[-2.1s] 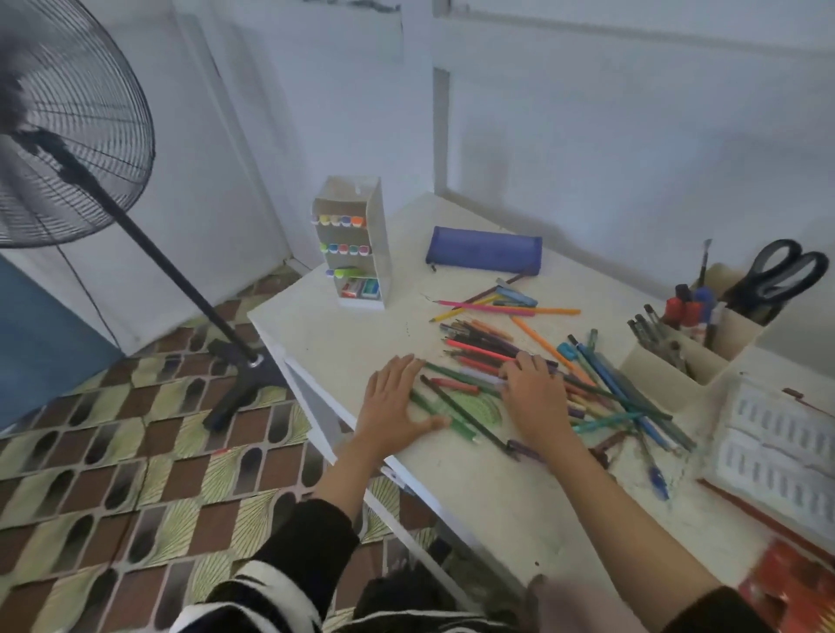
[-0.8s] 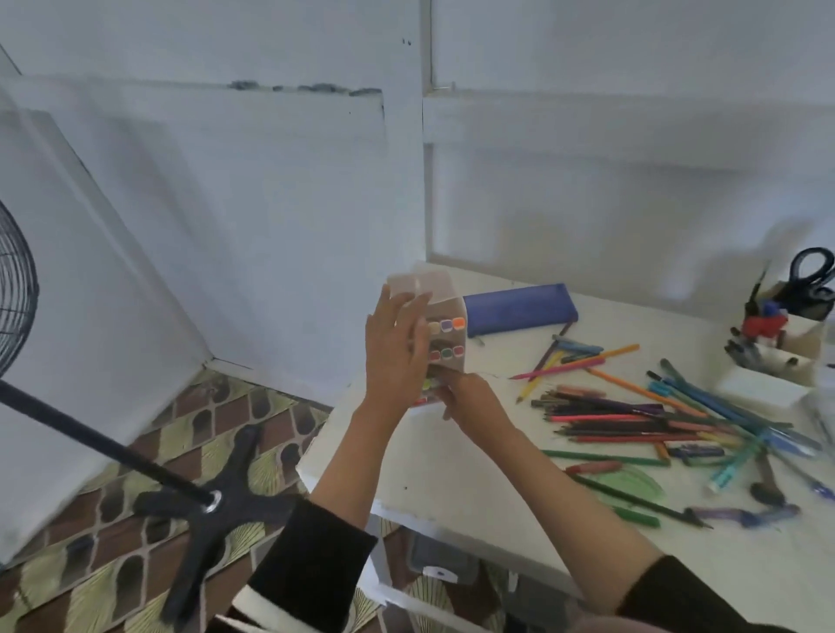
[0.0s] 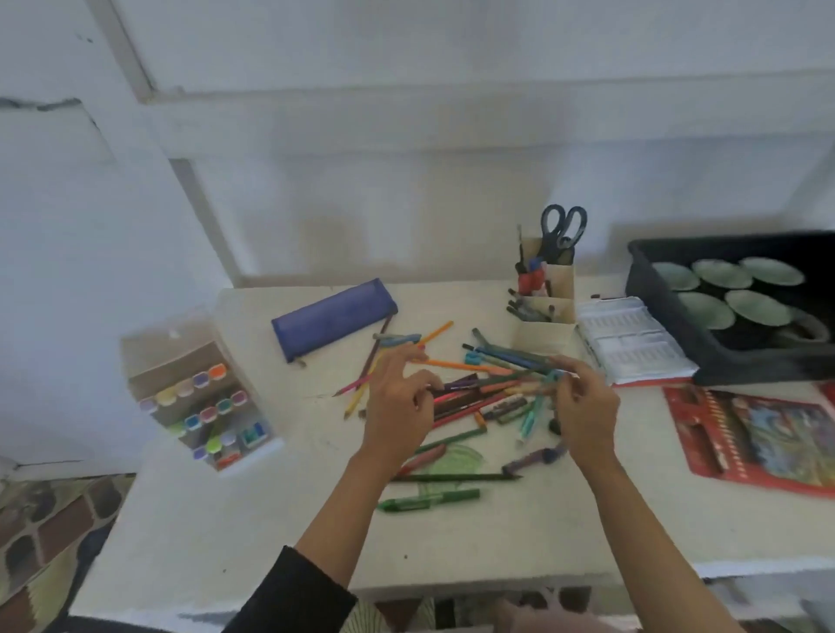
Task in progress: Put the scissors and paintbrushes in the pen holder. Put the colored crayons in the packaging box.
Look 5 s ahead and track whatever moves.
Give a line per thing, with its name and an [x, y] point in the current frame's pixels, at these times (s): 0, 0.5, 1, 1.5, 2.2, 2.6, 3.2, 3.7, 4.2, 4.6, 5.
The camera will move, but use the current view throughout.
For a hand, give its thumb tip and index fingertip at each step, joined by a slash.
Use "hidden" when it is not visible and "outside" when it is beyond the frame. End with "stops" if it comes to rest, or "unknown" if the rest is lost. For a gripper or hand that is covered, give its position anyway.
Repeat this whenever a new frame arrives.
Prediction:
white plastic crayon tray: [631, 339] [631, 339] [622, 348] [631, 332] [552, 312] [437, 408] [291, 551] [331, 494] [329, 496] [327, 496] [330, 511]
red crayon: [423, 459] [423, 459] [423, 459] [423, 459] [423, 459] [423, 459] [423, 459] [410, 454] [396, 449] [384, 444] [341, 463]
green pen: [431, 500] [431, 500] [431, 500] [431, 500] [431, 500] [431, 500] [409, 528] [452, 499] [431, 538] [401, 593] [401, 593]
dark green pencil: [457, 478] [457, 478] [457, 478] [457, 478] [457, 478] [445, 489] [421, 512] [429, 497] [367, 539] outside outside
left hand: [415, 386]/[436, 385] [526, 331]/[513, 301] [513, 327]/[500, 300] [497, 331]/[485, 306] [558, 304]/[543, 279] [378, 427]/[368, 389] [255, 579]/[214, 545] [304, 505]/[257, 491] [302, 521]/[270, 458] [301, 512]/[260, 461] [290, 530]/[263, 468]
right hand: [566, 379]/[551, 360] [569, 290]/[563, 284] [582, 340]/[596, 301] [607, 324]/[619, 289] [570, 341]/[595, 293] [487, 405]/[497, 355] [426, 508]/[425, 487] [477, 480]/[478, 467] [413, 434]/[415, 428] [385, 438]/[398, 440] [346, 455]/[359, 460]

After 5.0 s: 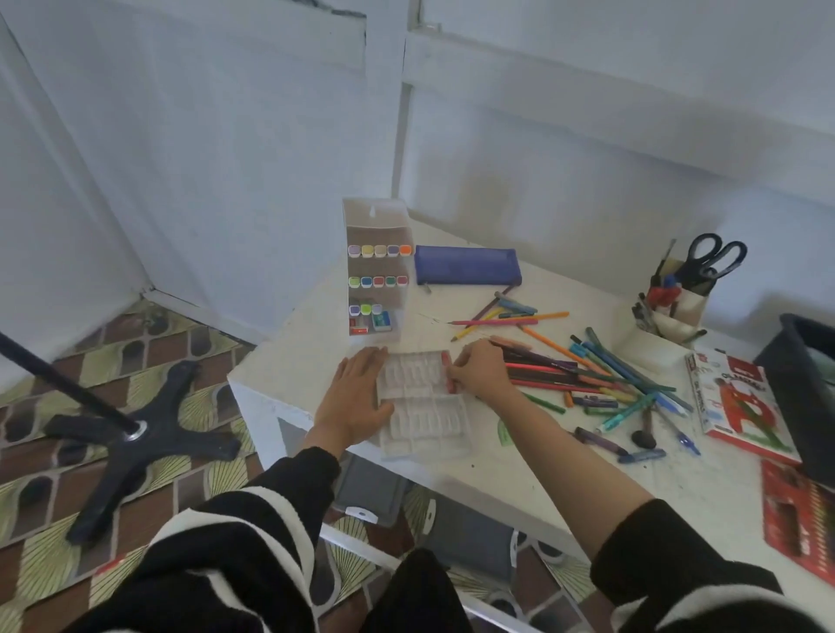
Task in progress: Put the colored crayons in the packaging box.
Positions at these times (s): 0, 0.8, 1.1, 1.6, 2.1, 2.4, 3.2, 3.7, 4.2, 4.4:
purple crayon: [598, 441] [598, 441] [590, 434] [482, 382] [448, 368] [448, 366] [452, 375] stops
dark blue crayon: [642, 457] [642, 457] [642, 457] [642, 457] [642, 457] [642, 457] [630, 446] [622, 439] [454, 370] [445, 362]
right hand: [449, 369]/[457, 380] [580, 408]/[579, 405] [587, 432]/[582, 426] [497, 391]/[478, 383] [449, 390]/[444, 383] [450, 391]/[444, 374] [629, 436]/[609, 416] [617, 446]/[620, 442] [453, 363]/[456, 367] [438, 358]/[448, 361]

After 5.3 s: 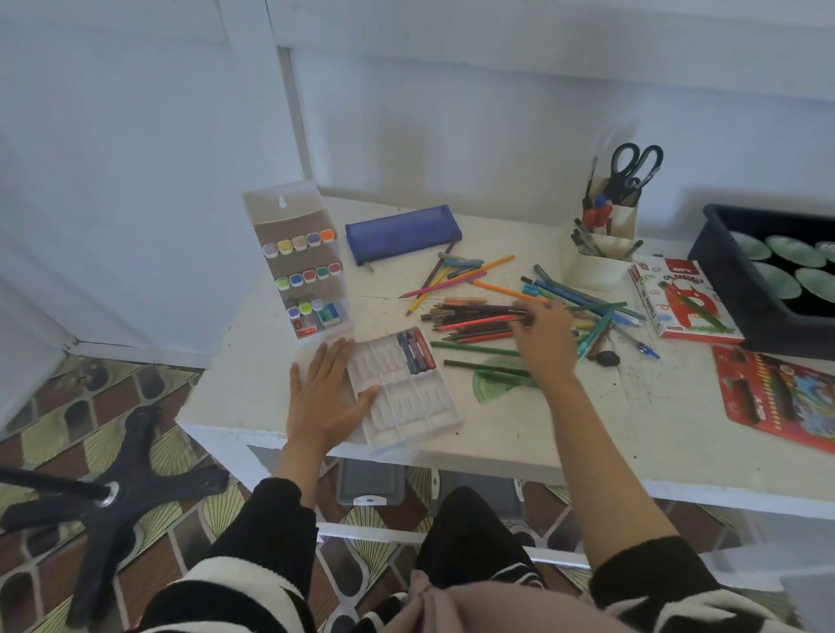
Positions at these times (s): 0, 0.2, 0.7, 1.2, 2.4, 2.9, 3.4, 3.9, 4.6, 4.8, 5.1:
brown crayon: [599, 343] [602, 344] [598, 346] [489, 330] [399, 355] stops
green crayon: [566, 344] [566, 344] [566, 344] [566, 344] [562, 346] [534, 338] [394, 337] [388, 348] [390, 358] stops
dark olive crayon: hidden hidden hidden hidden hidden hidden hidden hidden hidden [427, 315] [401, 332]
right hand: [513, 318]/[517, 299] [597, 349]/[608, 331] [587, 352]/[590, 341] [493, 338]/[493, 322] [556, 346]/[556, 342] [546, 339]/[526, 333] [409, 372]/[383, 352] [388, 377]/[377, 341] [440, 318]/[426, 305] [434, 329]/[430, 321] [406, 336]/[396, 327]

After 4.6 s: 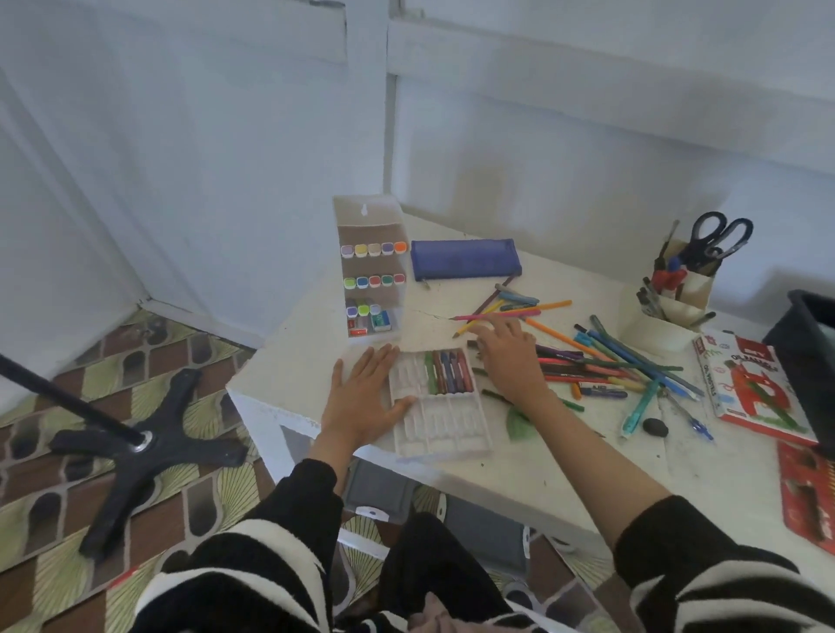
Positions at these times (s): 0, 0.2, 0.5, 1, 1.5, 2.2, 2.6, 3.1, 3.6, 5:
dark olive crayon: hidden [474, 341] [447, 351] [421, 370] stops
gray crayon: hidden hidden hidden hidden hidden [512, 290] [511, 291] [485, 311] [424, 360] [431, 371]
right hand: [488, 346]/[476, 331] [478, 356]/[476, 347] [452, 356]/[444, 345] [434, 396]/[423, 389] [446, 363]/[433, 359] [526, 297]/[523, 291] [523, 296]/[524, 294] [486, 315]/[482, 308] [421, 361]/[406, 341] [468, 318]/[466, 313]

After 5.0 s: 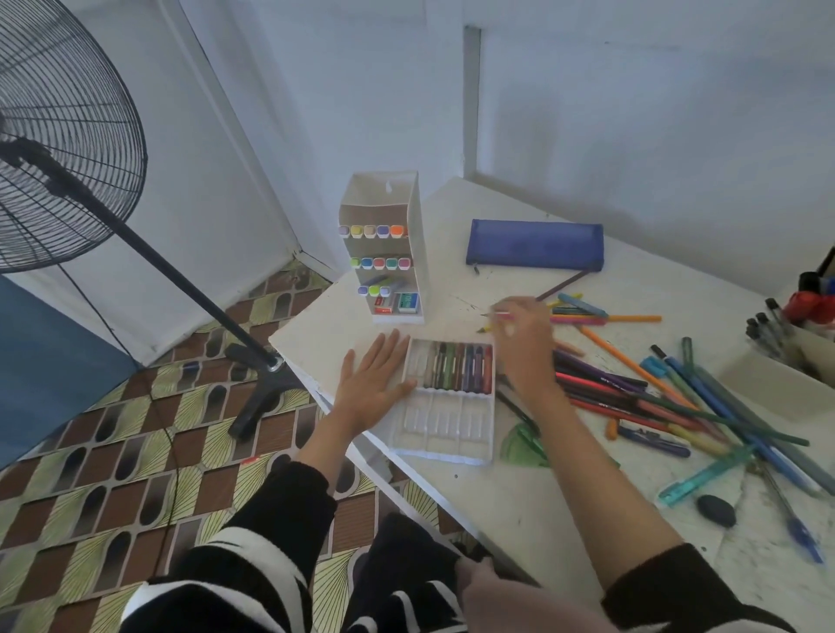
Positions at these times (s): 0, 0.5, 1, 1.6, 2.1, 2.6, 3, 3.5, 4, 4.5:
light blue crayon: [582, 305] [562, 306] [422, 366] stops
dark green crayon: [571, 311] [571, 311] [571, 311] [571, 311] [573, 312] [525, 308] [417, 366] stops
left hand: [415, 378]/[406, 332] [422, 384]/[404, 330] [426, 389]/[407, 331] [421, 383]/[407, 331] [427, 394]/[404, 331] stops
right hand: [491, 315]/[493, 308] [573, 300]/[569, 297] [437, 366]/[418, 363] [467, 375]/[425, 359] [584, 315]/[584, 310] [539, 308]/[536, 304] [424, 356]/[420, 357] [435, 366]/[417, 368] [490, 351]/[453, 333] [578, 345]/[577, 341]

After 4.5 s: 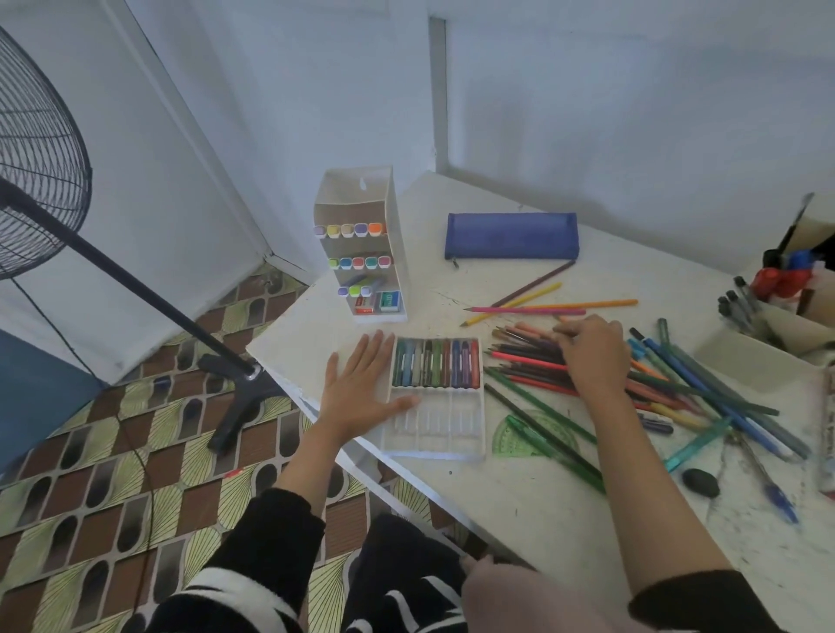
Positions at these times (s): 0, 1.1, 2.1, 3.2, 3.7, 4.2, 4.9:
peach crayon: [541, 332] [379, 426] [389, 421] stops
ochre crayon: hidden hidden hidden [500, 314] [416, 415] [403, 423] [404, 421]
left hand: [418, 395]/[389, 330] [386, 363]/[395, 329] [389, 383]/[396, 332] [386, 382]/[390, 331] stops
right hand: [561, 332]/[559, 329] [381, 400]/[386, 387] [491, 361]/[486, 349] [499, 321]/[500, 317] [418, 420]/[407, 416] [412, 424]/[396, 393] [409, 422]/[411, 392]

